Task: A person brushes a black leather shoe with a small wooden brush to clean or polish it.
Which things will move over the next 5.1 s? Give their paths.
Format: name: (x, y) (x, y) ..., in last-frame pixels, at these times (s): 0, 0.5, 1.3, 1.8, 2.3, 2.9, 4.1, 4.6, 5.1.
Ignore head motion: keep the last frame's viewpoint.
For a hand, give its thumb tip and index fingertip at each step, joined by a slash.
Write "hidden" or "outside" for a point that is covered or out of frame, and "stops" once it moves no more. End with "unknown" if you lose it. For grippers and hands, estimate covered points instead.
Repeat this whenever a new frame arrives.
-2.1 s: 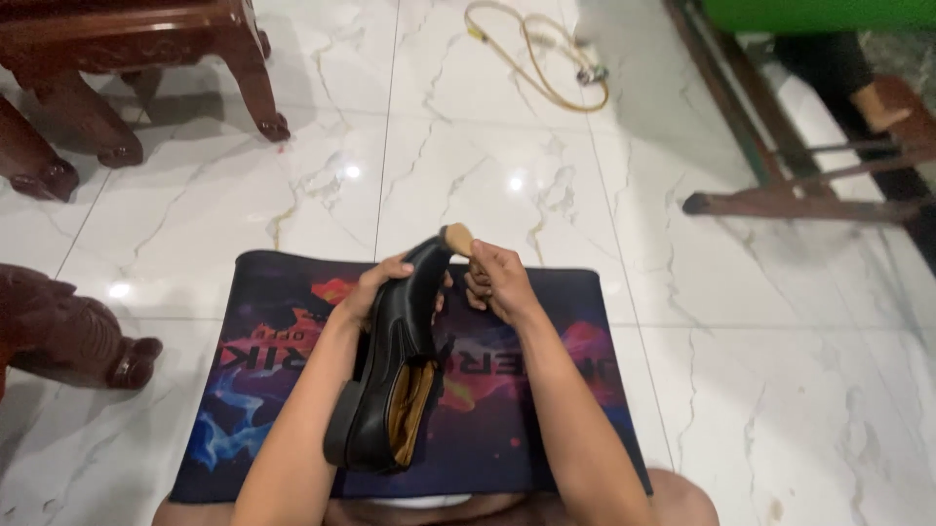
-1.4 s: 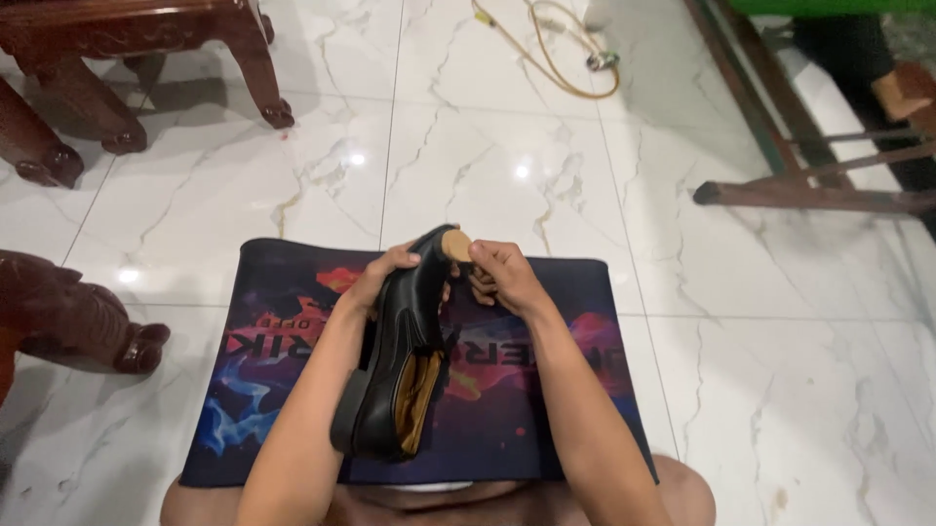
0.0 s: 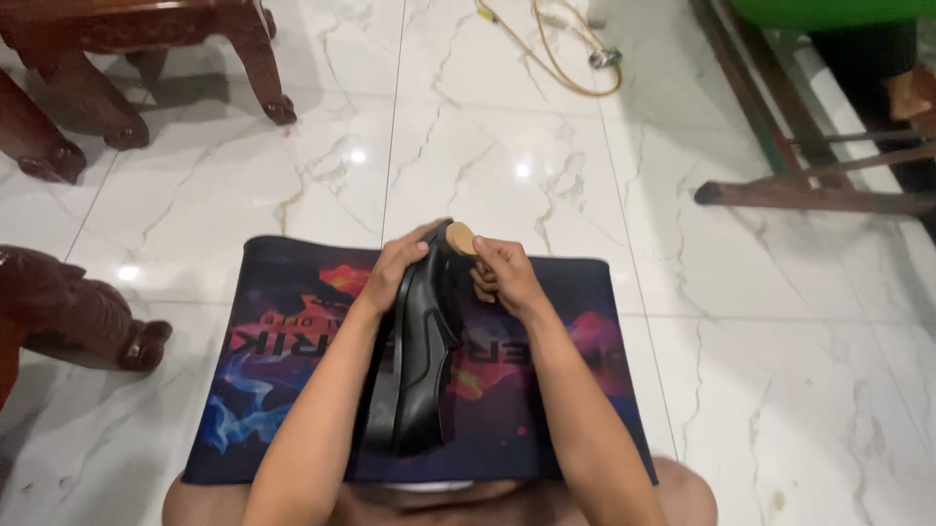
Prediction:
right hand: (478, 235)/(487, 274) (476, 234)/(487, 275) (489, 222)/(493, 267) (487, 226)/(493, 267) (480, 227)/(490, 272) (482, 226)/(489, 272) (483, 232)/(495, 279) (477, 237)/(488, 284) (470, 246)/(464, 246)

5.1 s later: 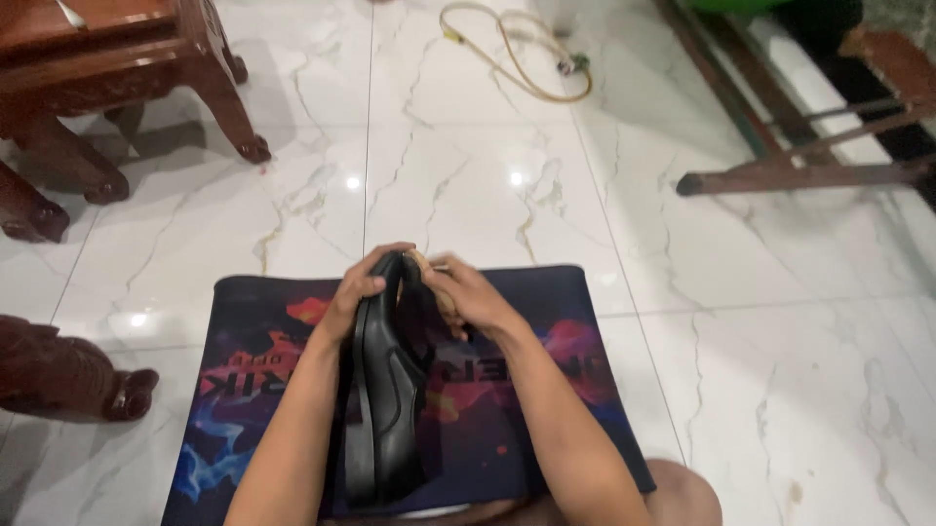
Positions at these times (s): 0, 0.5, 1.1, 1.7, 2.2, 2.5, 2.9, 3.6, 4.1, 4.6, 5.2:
black leather shoe: (386, 383) (390, 379) (369, 377) (364, 379) stops
small wooden brush: (431, 278) (425, 270) (424, 275) (427, 276) (436, 254) (440, 251) (436, 248) (427, 257) (432, 253) (438, 257) (424, 261)
left hand: (384, 282)/(411, 245) (379, 274)/(386, 252) (388, 271)/(411, 266) (378, 273)/(405, 270) (375, 268)/(403, 266) stops
right hand: (426, 272)/(424, 272) (431, 280)/(424, 258) (421, 286)/(427, 275) (425, 287)/(430, 282) (437, 266)/(439, 264) (441, 262)/(441, 262) (440, 260)/(435, 265) (434, 267)/(432, 276) (435, 262)/(432, 272) (439, 268)/(443, 271) (423, 275)/(424, 278)

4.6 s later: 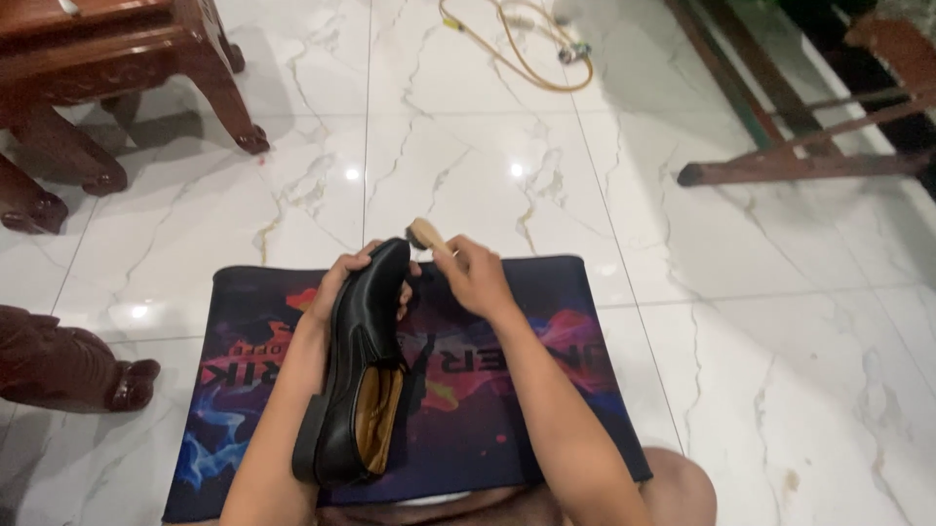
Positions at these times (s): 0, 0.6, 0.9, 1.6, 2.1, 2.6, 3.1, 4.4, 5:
right hand: (438, 256)/(442, 258) (422, 262)/(423, 265) (428, 256)/(428, 262) (429, 251)/(430, 257) (438, 253)/(438, 262) (442, 247)/(435, 258) (436, 259)/(434, 265) (431, 258)/(430, 272) (444, 241)/(434, 249)

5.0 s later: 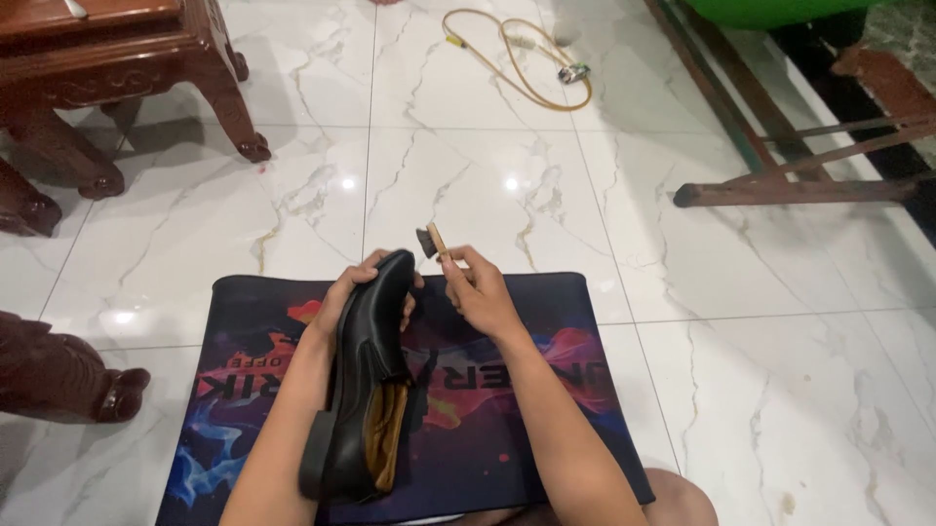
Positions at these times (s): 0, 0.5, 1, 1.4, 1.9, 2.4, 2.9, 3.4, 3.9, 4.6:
small wooden brush: (442, 250) (425, 269) (432, 268) (433, 271) (439, 264) (440, 268) (440, 269) (457, 261) (446, 269) (444, 271)
left hand: (374, 266)/(405, 261) (379, 268)/(404, 260) (363, 269)/(398, 254) (388, 299)/(413, 275) (401, 303)/(429, 278) (397, 308)/(426, 266) (398, 305)/(421, 259) (400, 308)/(424, 256) (397, 307)/(422, 261) (396, 308)/(421, 264)
right hand: (448, 259)/(438, 266) (425, 280)/(423, 273) (434, 278)/(437, 269) (432, 282)/(433, 271) (443, 276)/(442, 265) (444, 280)/(443, 269) (444, 281)/(443, 269) (453, 273)/(461, 272) (451, 282)/(450, 276) (448, 280)/(445, 281)

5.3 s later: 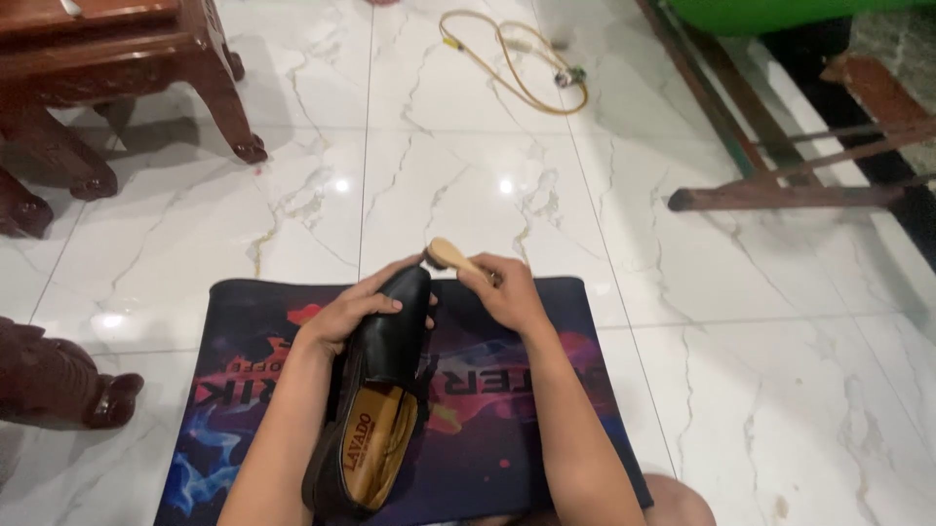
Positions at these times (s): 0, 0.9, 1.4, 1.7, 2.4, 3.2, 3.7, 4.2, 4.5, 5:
small wooden brush: (458, 260) (457, 259) (448, 266) (453, 262) (458, 259) (445, 270) (446, 278) stops
right hand: (463, 277)/(460, 271) (460, 271)/(459, 273) (452, 280)/(451, 276) (455, 279)/(453, 274) (463, 271)/(460, 272) (450, 283)/(445, 276) (448, 292)/(443, 284) (447, 291)/(443, 284) (447, 294)/(442, 287) (448, 299)/(446, 289)

